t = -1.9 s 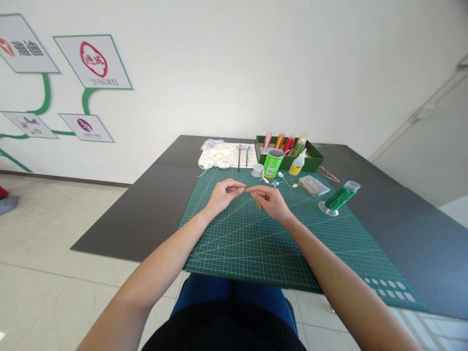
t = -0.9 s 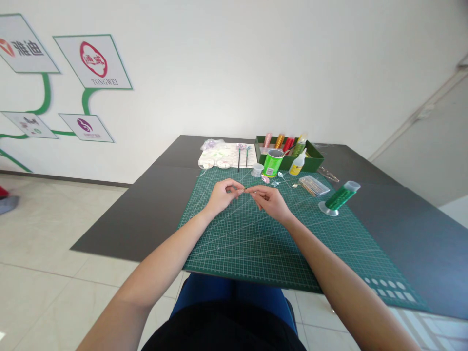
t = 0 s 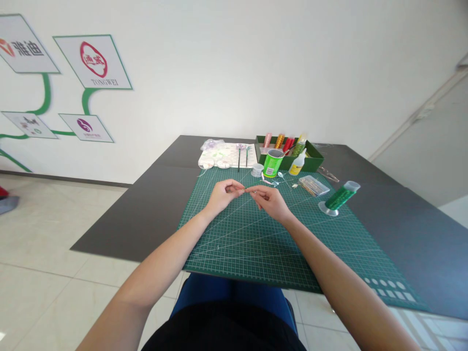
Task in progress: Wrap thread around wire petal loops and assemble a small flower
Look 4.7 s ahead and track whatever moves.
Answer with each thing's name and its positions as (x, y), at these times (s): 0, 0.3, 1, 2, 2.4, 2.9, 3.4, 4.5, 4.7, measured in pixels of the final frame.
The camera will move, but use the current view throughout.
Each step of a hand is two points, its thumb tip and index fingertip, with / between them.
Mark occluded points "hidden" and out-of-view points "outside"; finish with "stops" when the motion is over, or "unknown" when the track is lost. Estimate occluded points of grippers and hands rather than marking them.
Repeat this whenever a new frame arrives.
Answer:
pink looped-petal flower on thin stem: (263, 180) (263, 180) (257, 178) (261, 182) (260, 183) (260, 184) (257, 180) (243, 164) (242, 163)
small white-handled scissors: hidden hidden (258, 193) (259, 194) (260, 196) (263, 199) (265, 196) (247, 190) (247, 190)
left hand: (246, 191)/(244, 190) (245, 191)/(246, 187) (243, 188)/(242, 188) (248, 194)/(247, 192) (247, 194)/(246, 192) (247, 196)/(246, 194) (245, 193)/(244, 190) (237, 183)/(235, 181) (237, 182)/(235, 181)
right hand: (250, 194)/(244, 195) (249, 194)/(244, 195) (260, 184)/(256, 182) (263, 197)/(264, 197) (266, 201)/(267, 200) (268, 204)/(271, 204) (272, 198)/(272, 198) (255, 183)/(230, 210) (253, 184)/(231, 212)

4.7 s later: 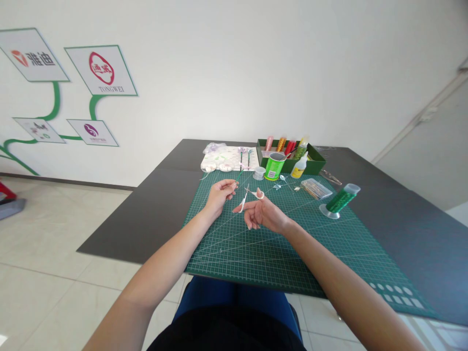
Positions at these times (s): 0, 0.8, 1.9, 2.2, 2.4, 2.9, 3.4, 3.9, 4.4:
pink looped-petal flower on thin stem: (244, 167) (242, 166) (242, 166) (243, 164) (242, 164) (242, 165) (251, 171) (258, 176) (263, 180)
small white-handled scissors: (249, 193) (249, 196) (252, 193) (249, 196) (250, 194) (252, 192) (274, 189) (274, 194) (279, 194)
left hand: (239, 185)/(237, 184) (237, 184)/(235, 182) (238, 183)/(235, 181) (237, 182)/(234, 180) (237, 182)/(234, 180) (236, 181)/(234, 179) (241, 185)/(238, 183) (246, 189)/(244, 187) (248, 191)/(246, 190)
right hand: (255, 187)/(234, 215) (253, 192)/(243, 216) (253, 194)/(247, 211) (256, 198)/(238, 219) (255, 194)/(238, 215) (251, 195)/(247, 210) (277, 194)/(278, 196) (276, 194)/(275, 194) (247, 196)/(247, 198)

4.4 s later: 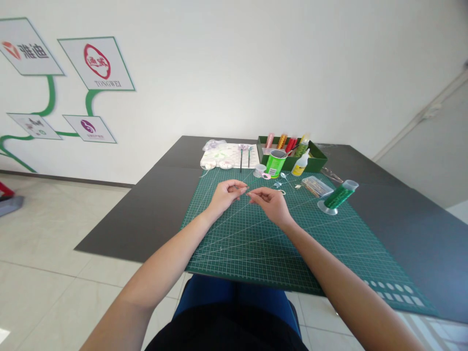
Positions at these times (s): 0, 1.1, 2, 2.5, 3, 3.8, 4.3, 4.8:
left hand: (249, 189)/(246, 188) (251, 191)/(248, 190) (252, 192)/(248, 193) (253, 194)/(248, 193) (253, 192)/(250, 193) (251, 192)/(247, 192) (255, 198)/(250, 197) (256, 199)/(252, 199)

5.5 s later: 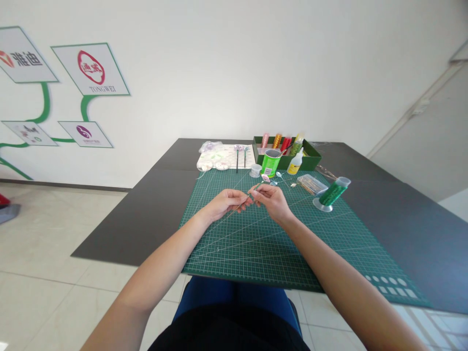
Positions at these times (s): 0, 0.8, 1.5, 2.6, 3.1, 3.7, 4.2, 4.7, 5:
pink looped-petal flower on thin stem: (263, 181) (255, 188) (255, 183) (249, 180) (249, 178) (248, 179) (249, 183) (251, 200) (250, 201)
left hand: (249, 199)/(251, 203) (250, 200)/(251, 204) (253, 206)/(244, 205) (237, 185)/(231, 190) (238, 186)/(231, 190) (240, 187)/(233, 191) (243, 190)/(235, 193) (247, 196)/(240, 202) (246, 196)/(241, 202)
right hand: (250, 192)/(252, 198) (249, 194)/(252, 198) (248, 197)/(251, 198) (249, 195)/(249, 168) (250, 195)/(244, 169) (248, 197)/(241, 174) (246, 195)/(252, 169) (246, 198)/(241, 199) (245, 198)/(239, 200)

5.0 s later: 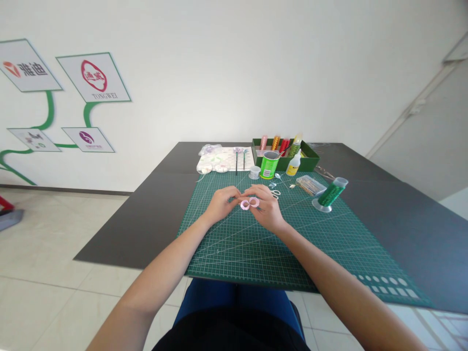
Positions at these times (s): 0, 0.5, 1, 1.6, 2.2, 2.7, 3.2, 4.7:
pink looped-petal flower on thin stem: (249, 203) (247, 203) (234, 178) (235, 197) (224, 164) (226, 159) hidden hidden
left hand: (245, 198)/(240, 204) (244, 198)/(242, 203) (238, 190)/(236, 192) (238, 188)/(236, 189) (228, 164)/(226, 164) (227, 161)/(226, 156) (231, 160)/(230, 159) (248, 209)/(250, 205)
right hand: (244, 200)/(238, 202) (242, 201)/(239, 202) (243, 198)/(239, 193) (245, 197)/(246, 204) (242, 198)/(245, 208) (237, 203)/(240, 211) (234, 206)/(239, 213) (283, 186)/(281, 183)

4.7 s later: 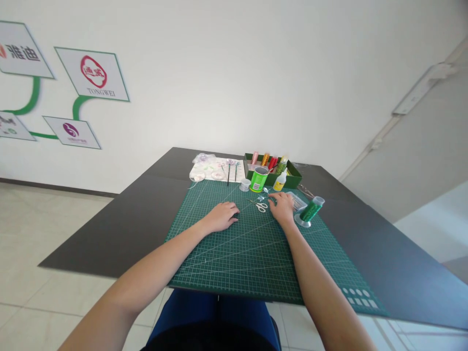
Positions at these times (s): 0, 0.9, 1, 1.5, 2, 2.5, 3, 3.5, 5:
pale blue-white flower on wire stem: (266, 191) (269, 193) (269, 193) (272, 187) (250, 194) (240, 201) (245, 204) stops
left hand: (237, 220)/(240, 216) (237, 221)/(240, 216) (237, 221)/(240, 216) (237, 221)/(240, 216) (245, 211)/(244, 204) (248, 208)/(244, 198) (245, 207)/(246, 206) (242, 207)/(248, 203) (245, 204)/(239, 208)
right hand: (271, 200)/(269, 197) (273, 201)/(276, 202) (273, 202)/(275, 204) (275, 199)/(275, 201) (249, 203)/(252, 206) (246, 209)/(245, 211) (242, 209)/(244, 214) (243, 206)/(249, 215) (247, 205)/(251, 214)

